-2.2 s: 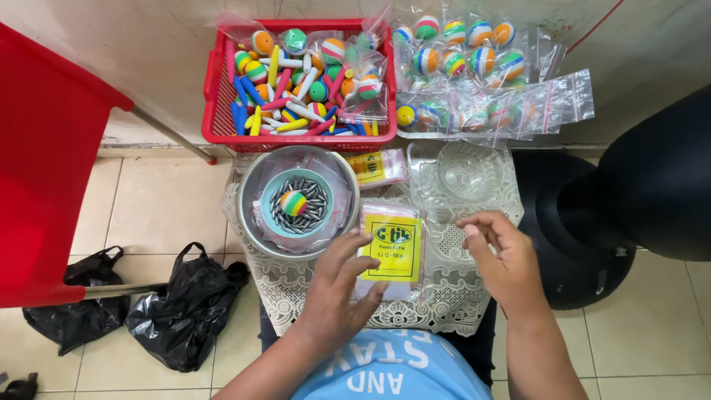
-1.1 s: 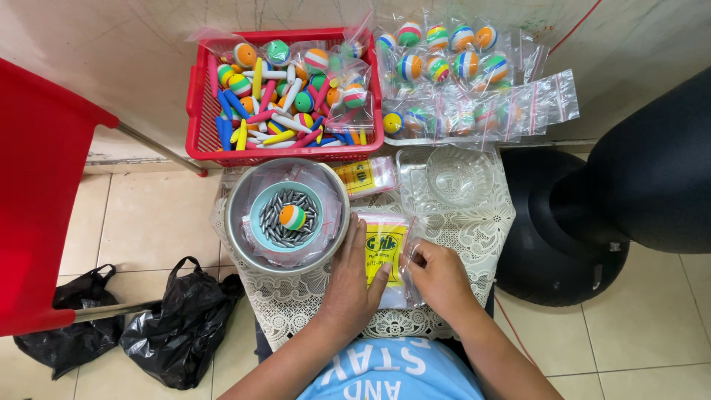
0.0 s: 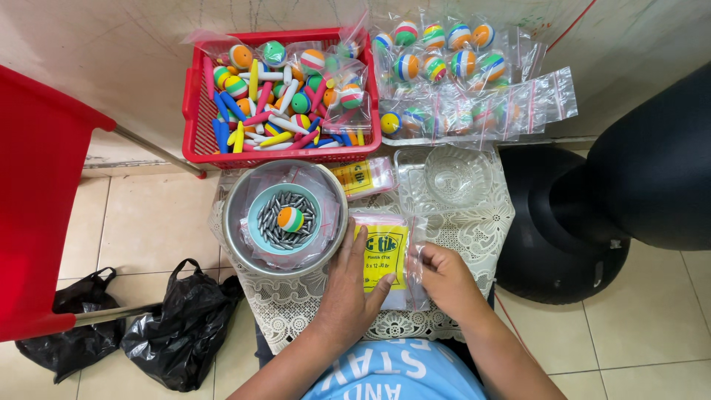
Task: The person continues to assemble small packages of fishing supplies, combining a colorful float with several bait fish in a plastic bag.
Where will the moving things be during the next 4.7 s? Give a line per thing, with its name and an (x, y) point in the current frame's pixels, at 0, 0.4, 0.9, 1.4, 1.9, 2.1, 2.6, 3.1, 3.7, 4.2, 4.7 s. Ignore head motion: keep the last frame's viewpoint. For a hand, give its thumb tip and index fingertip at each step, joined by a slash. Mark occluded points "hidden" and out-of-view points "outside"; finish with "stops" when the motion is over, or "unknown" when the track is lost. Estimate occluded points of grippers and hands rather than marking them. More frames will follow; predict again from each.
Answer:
clear plastic zip bag: hidden (398, 257) (401, 258) (449, 251) (454, 249) (415, 261) (406, 278) (397, 282) (385, 281) stops
left hand: (390, 277)/(363, 228) (390, 279)/(363, 230) (399, 285)/(387, 242) (396, 281)/(390, 248) (408, 293)/(401, 255) (398, 269)/(396, 273) (385, 285)/(387, 275) (380, 286)/(378, 281) (364, 268)/(360, 271) (379, 277)/(373, 257) (372, 267)/(369, 264)
right hand: (405, 261)/(393, 254) (409, 259)/(399, 252) (417, 258)/(409, 259) (479, 244)/(480, 247) (477, 252)/(483, 251) (435, 274)/(439, 259) (437, 269)/(426, 259) (421, 272)/(418, 267) (413, 263)/(412, 255) (405, 266)/(401, 262) (399, 268)/(398, 263)

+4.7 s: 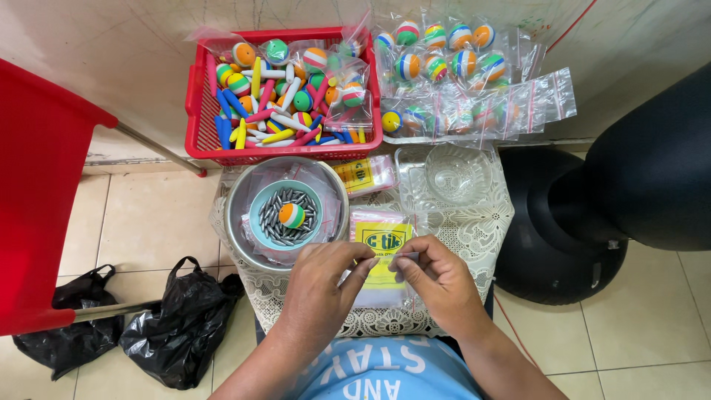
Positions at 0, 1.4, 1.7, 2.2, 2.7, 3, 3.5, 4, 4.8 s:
clear plastic zip bag: (383, 274) (391, 291) (396, 289) (387, 270) (387, 274) (383, 276) (386, 285) (389, 288) (376, 280)
left hand: (372, 262)/(370, 260) (394, 292)/(385, 274) (390, 280)/(383, 277) (376, 264)/(372, 259) (382, 272)/(374, 270) (388, 272)/(381, 252) (390, 281)/(382, 270) (392, 275)/(384, 278) (366, 251)/(358, 260)
right hand: (400, 263)/(398, 259) (399, 274)/(428, 298) (436, 267)/(413, 290) (397, 276)/(410, 243) (396, 276)/(393, 270) (387, 284)/(381, 265) (388, 293)/(380, 282) (387, 291)/(382, 282) (377, 312)/(379, 299)

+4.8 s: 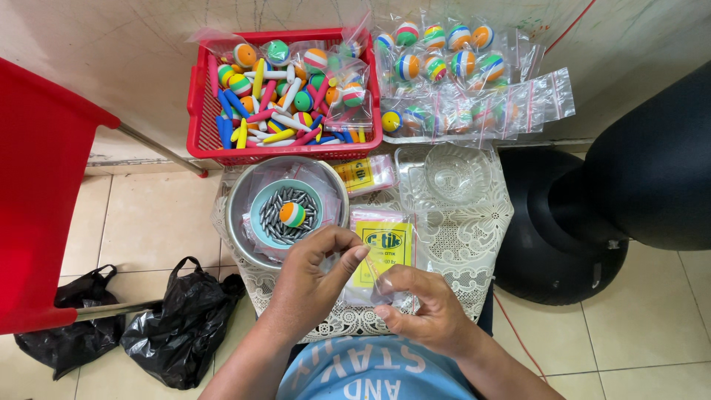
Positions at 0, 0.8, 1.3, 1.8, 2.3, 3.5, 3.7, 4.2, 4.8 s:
clear plastic zip bag: (375, 278) (381, 279) (386, 280) (371, 278) (261, 258) (343, 242) (357, 240) (354, 231) (356, 237)
striped ball float with orange end: (292, 214) (292, 214) (292, 214) (292, 214) (292, 214) (346, 229) (352, 237) (356, 236) (328, 248)
left hand: (365, 249)/(358, 259) (384, 270)/(378, 257) (386, 288)/(377, 245) (381, 299)/(372, 257) (284, 268)/(250, 229) (362, 246)/(338, 214) (363, 242)/(351, 214) (349, 253)/(306, 187) (362, 256)/(354, 240)
right hand: (376, 310)/(379, 297) (384, 286)/(375, 272) (418, 280)/(371, 269) (403, 284)/(374, 273) (311, 241)/(312, 227) (362, 251)/(366, 230) (345, 268)/(356, 236) (404, 240)/(382, 243) (392, 246)/(373, 246)

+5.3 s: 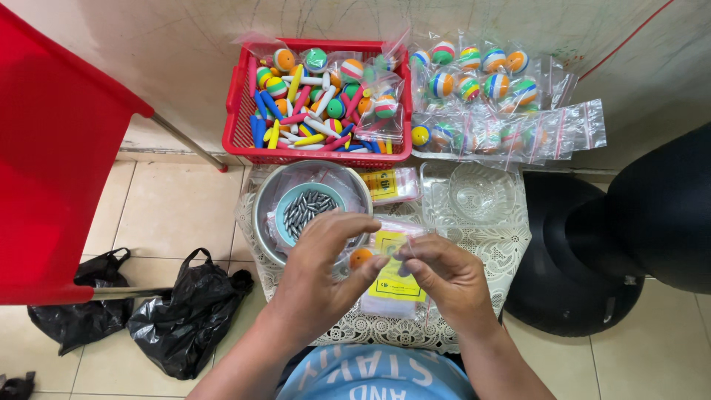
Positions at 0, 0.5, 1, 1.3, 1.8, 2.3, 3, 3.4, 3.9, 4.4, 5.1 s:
clear plastic zip bag: (380, 251) (404, 260) (407, 265) (409, 262) (420, 269) (400, 275) (404, 277) (405, 278) (402, 275) (404, 274) (394, 271)
striped ball float with orange end: (361, 261) (381, 263) (387, 272) (393, 268) (398, 268) (382, 285) hidden hidden (381, 271) hidden hidden
left hand: (381, 260)/(376, 226) (409, 256)/(405, 253) (409, 286)/(396, 251) (408, 288)/(389, 220) (406, 302)/(406, 263) (403, 263)/(412, 246) (411, 265)/(406, 262) (410, 268)/(403, 267) (409, 263)/(401, 263) (403, 262)/(393, 263) (395, 258)/(387, 260)
right hand: (410, 266)/(402, 256) (416, 263)/(418, 250) (443, 245)/(445, 247) (454, 244)/(454, 241) (457, 250)/(462, 248) (420, 277)/(419, 254) (412, 269)/(412, 269) (411, 271)/(412, 271) (408, 268)/(410, 269) (405, 270)/(405, 269) (398, 268)/(396, 268)

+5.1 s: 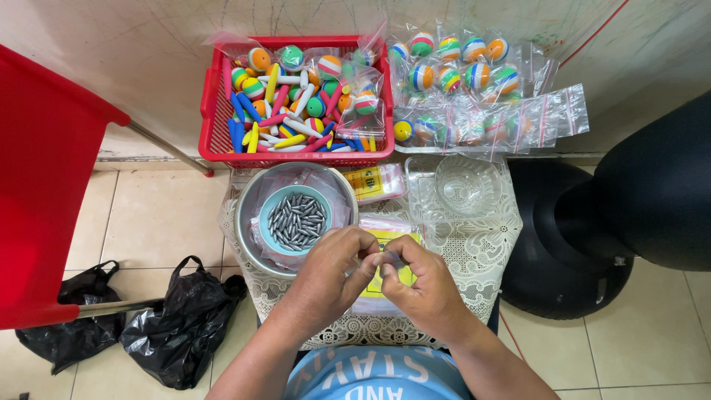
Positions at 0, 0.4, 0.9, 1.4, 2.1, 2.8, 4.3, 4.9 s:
clear plastic zip bag: (380, 272) (372, 268) (364, 264) (358, 262) (362, 255) (392, 252) (547, 54) (445, 44)
striped ball float with orange end: hidden hidden hidden (343, 253) (343, 269) (382, 273) (507, 81) (413, 74)
left hand: (380, 259)/(372, 261) (371, 248)/(361, 253) (356, 239)/(347, 245) (341, 231)/(335, 237) (340, 228)/(339, 231) (365, 236)/(365, 242) (336, 240)/(332, 230) (324, 237)/(323, 231)
right hand: (385, 268)/(383, 268) (385, 272)/(387, 275) (382, 275)/(384, 276) (381, 276)/(382, 277) (374, 294)/(375, 269) (398, 265)/(392, 258) (537, 76)/(546, 79) (432, 65)/(443, 79)

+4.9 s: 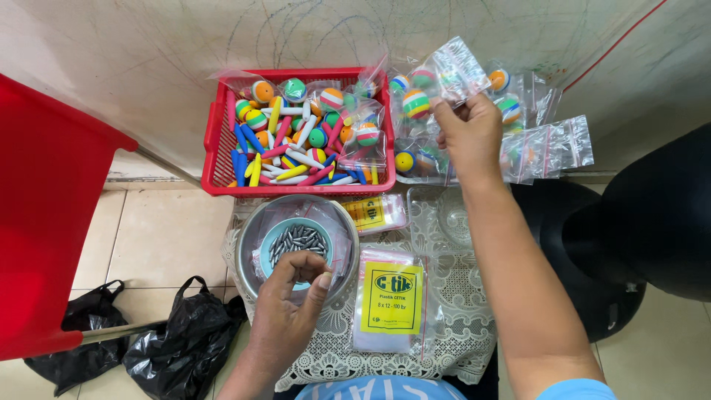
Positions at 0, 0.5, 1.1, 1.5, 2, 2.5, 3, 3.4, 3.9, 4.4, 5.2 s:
clear plastic zip bag: (447, 78) (427, 86) (413, 91) (389, 109) (387, 113) (394, 110) (397, 110) (391, 114) stops
left hand: (325, 275)/(324, 268) (330, 278)/(327, 269) (334, 285)/(331, 277) (345, 291)/(341, 285) (416, 287)/(402, 270) (410, 161)/(401, 128) (415, 166)/(403, 126) (420, 175)/(410, 130) (423, 174)/(412, 129) (416, 232)/(410, 164) (379, 363)/(383, 314)
right hand: (434, 99)/(445, 112) (424, 94)/(429, 108) (413, 91)/(422, 104) (382, 136)/(383, 124) (414, 149)/(422, 138) (416, 141)/(427, 134) (420, 139)/(427, 134) (546, 86)/(534, 77) (545, 83)/(525, 84) (709, 98)/(673, 86) (493, 275)/(473, 272)

